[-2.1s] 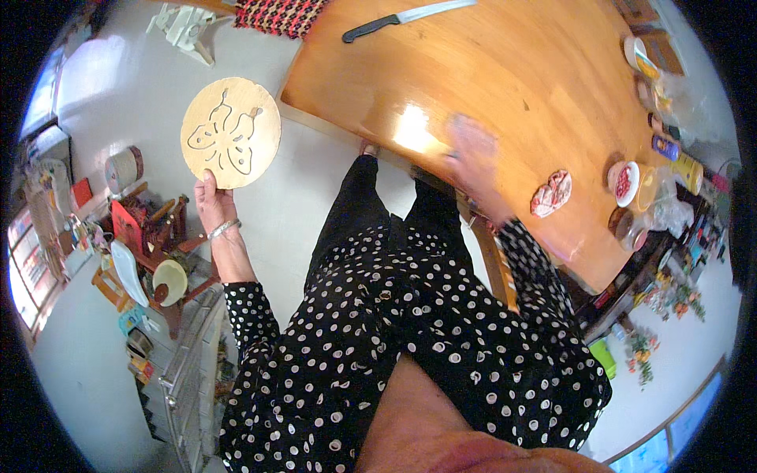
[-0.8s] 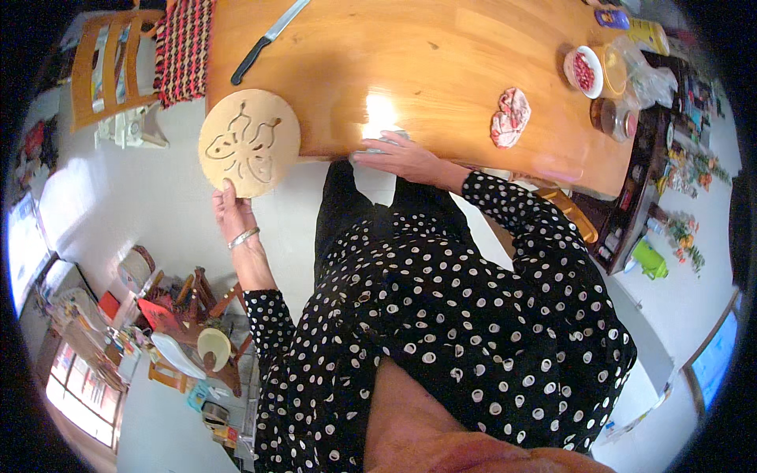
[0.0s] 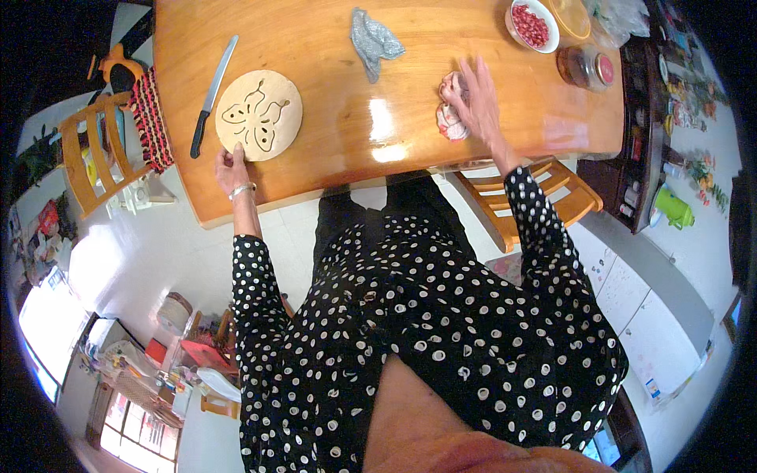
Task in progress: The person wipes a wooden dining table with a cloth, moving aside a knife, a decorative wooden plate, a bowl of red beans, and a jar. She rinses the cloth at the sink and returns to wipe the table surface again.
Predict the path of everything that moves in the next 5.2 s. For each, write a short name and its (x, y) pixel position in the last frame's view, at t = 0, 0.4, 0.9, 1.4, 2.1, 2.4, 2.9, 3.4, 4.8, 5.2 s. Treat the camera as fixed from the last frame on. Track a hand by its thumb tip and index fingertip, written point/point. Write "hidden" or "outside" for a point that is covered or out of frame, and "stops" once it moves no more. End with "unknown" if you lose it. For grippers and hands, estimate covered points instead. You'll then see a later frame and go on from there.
gray wiping cloth: (373, 43) (373, 43) (369, 46) (385, 21) (489, 65) (484, 67) (483, 72) (465, 14) outside (519, 49)
white bowl of red beans: (532, 25) (532, 25) (532, 25) (532, 25) (532, 25) (532, 25) (514, 28) outside (345, 1) (345, 1)
left hand: (245, 143)/(233, 146) (290, 111)/(278, 99) (351, 63)/(343, 61) (327, 117)/(314, 70) (368, 82)/(357, 52) (481, 29)/(470, 31) (474, 49)/(464, 40) (315, 25)/(324, 37) (340, 138)/(321, 75) (342, 134)/(324, 72)
right hand: (446, 85)/(461, 57) (439, 99)/(446, 79) (396, 44)/(398, 26) (384, 35)/(399, 9) (480, 81)/(495, 60) (475, 87)/(491, 65) (479, 84)/(493, 63) (466, 26)/(467, 7) outside (508, 53)/(525, 42)

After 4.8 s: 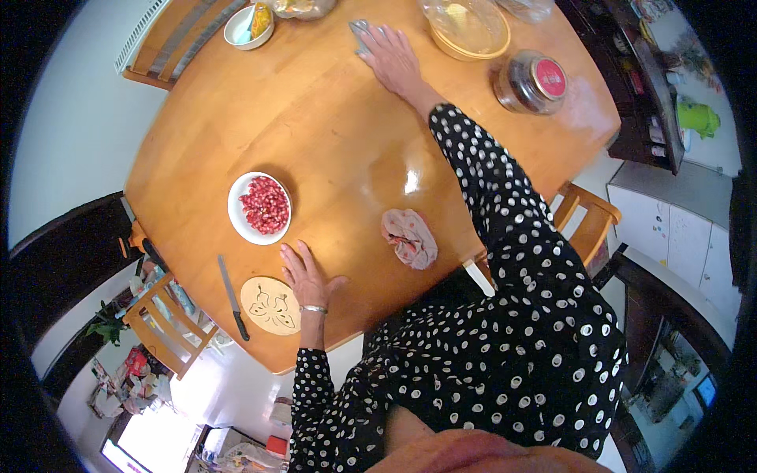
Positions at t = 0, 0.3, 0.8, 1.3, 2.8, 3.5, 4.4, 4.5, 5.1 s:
gray wiping cloth: (364, 39) (448, 113) (480, 191) (616, 125) (628, 82) stops
clear plastic bag with green contents: (526, 8) (526, 8) (526, 8) (526, 8) outside outside outside stops
left hand: (343, 279)/(297, 243) (343, 274)/(299, 239) (336, 265)/(297, 233) (352, 232)/(330, 192) (351, 256)/(323, 208) (352, 261)/(326, 208) (348, 261)/(322, 208) stops
right hand: (362, 58)/(356, 40) (442, 112)/(451, 85) (461, 160)/(457, 142) (588, 90)/(592, 87) (520, 16)/outside outside (526, 42)/(538, 31) (525, 49)/(534, 34) (557, 95)/(565, 77)

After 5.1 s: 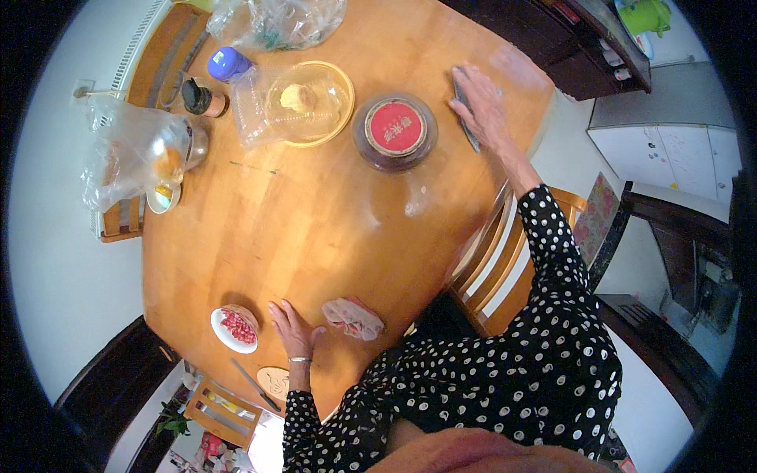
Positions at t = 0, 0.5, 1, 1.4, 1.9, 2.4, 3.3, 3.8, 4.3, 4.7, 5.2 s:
gray wiping cloth: (467, 106) (425, 67) (416, 65) (399, 46) (381, 51) (368, 54) (434, 26) (449, 37) (430, 66) (393, 64) (361, 43)
right hand: (454, 103)/(455, 77) (433, 94)/(427, 70) (430, 86)/(418, 67) (413, 66)/(401, 47) (403, 71)/(385, 53) (385, 77)/(366, 63) (437, 38)/(432, 23) (431, 42)/(433, 25) (424, 87)/(417, 67) (392, 81)/(376, 67) (361, 66)/(340, 55)

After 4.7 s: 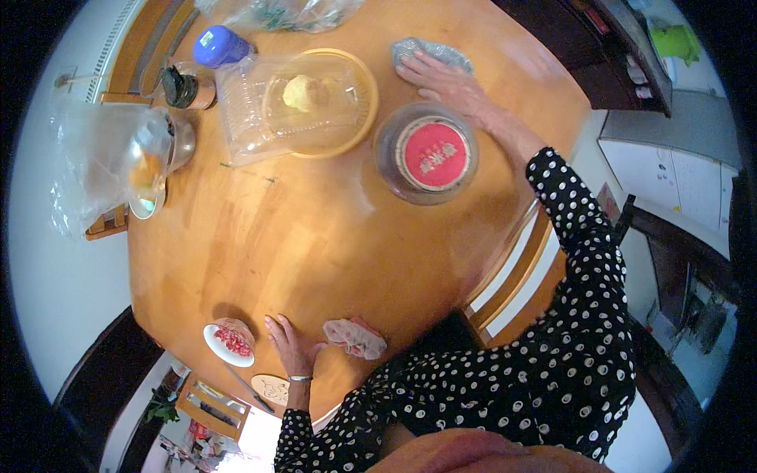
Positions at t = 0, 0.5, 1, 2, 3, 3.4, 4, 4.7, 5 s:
gray wiping cloth: (431, 63) (392, 29) (455, 32) (415, 22) (482, 122) (482, 122) (405, 46) (460, 37) (454, 12)
right hand: (417, 77)/(399, 58) (380, 54)/(356, 39) (428, 46)/(419, 28) (390, 16)/(382, 1) (414, 57)/(413, 26) (477, 110)/(476, 77) (411, 55)/(399, 31) (450, 48)/(450, 26) (442, 37)/(435, 20)

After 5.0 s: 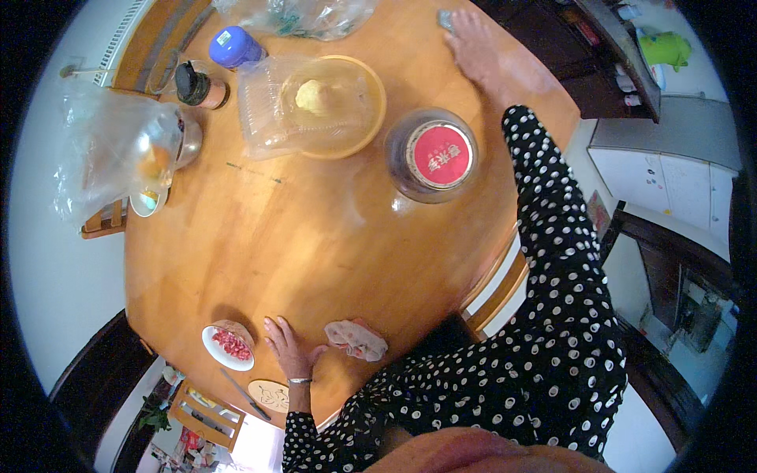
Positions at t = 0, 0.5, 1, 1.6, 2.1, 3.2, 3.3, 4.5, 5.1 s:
gray wiping cloth: (453, 26) (376, 23) (567, 120) (441, 93) (472, 83) (452, 193) (451, 192) (401, 60) (456, 35)
glass jar with red lid: (432, 155) (432, 155) (432, 155) (432, 155) (432, 155) (432, 155) (440, 147) (242, 214) (240, 209)
right hand: (441, 50)/(434, 33) (373, 24)/(367, 9) (563, 121)/(570, 110) (445, 110)/(440, 85) (475, 107)/(468, 89) (456, 206)/(454, 186) (457, 207)/(455, 186) (396, 77)/(401, 51) (445, 47)/(452, 27)

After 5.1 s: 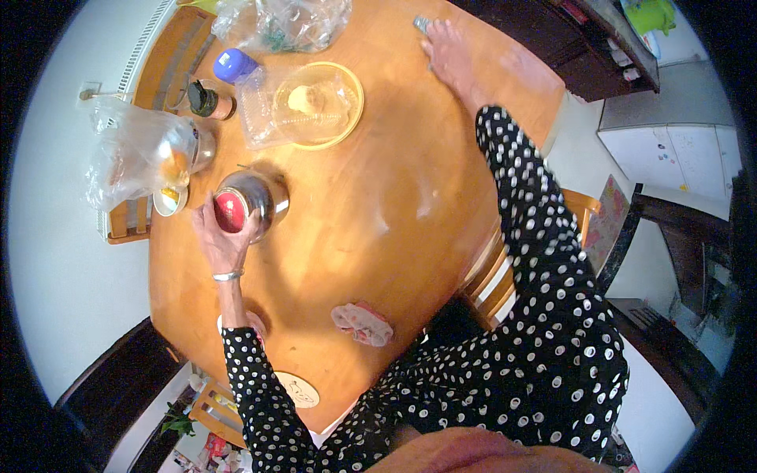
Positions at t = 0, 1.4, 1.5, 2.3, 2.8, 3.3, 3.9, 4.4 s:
gray wiping cloth: (428, 30) (490, 99) (477, 115) (520, 86) (501, 103) (433, 181) (497, 90) (422, 126)
left hand: (254, 212)/(212, 192) (322, 299)/(290, 262) (322, 299)/(290, 262) (323, 302)/(290, 264) (323, 305)/(290, 266) (325, 305)/(291, 265) (320, 303)/(285, 264) (316, 305)/(281, 266)
right hand: (422, 43)/(425, 23) (486, 116)/(482, 97) (477, 136)/(472, 116) (501, 118)/(499, 93) (494, 125)/(503, 101) (442, 195)/(439, 166) (530, 82)/(491, 69) (417, 129)/(432, 96)

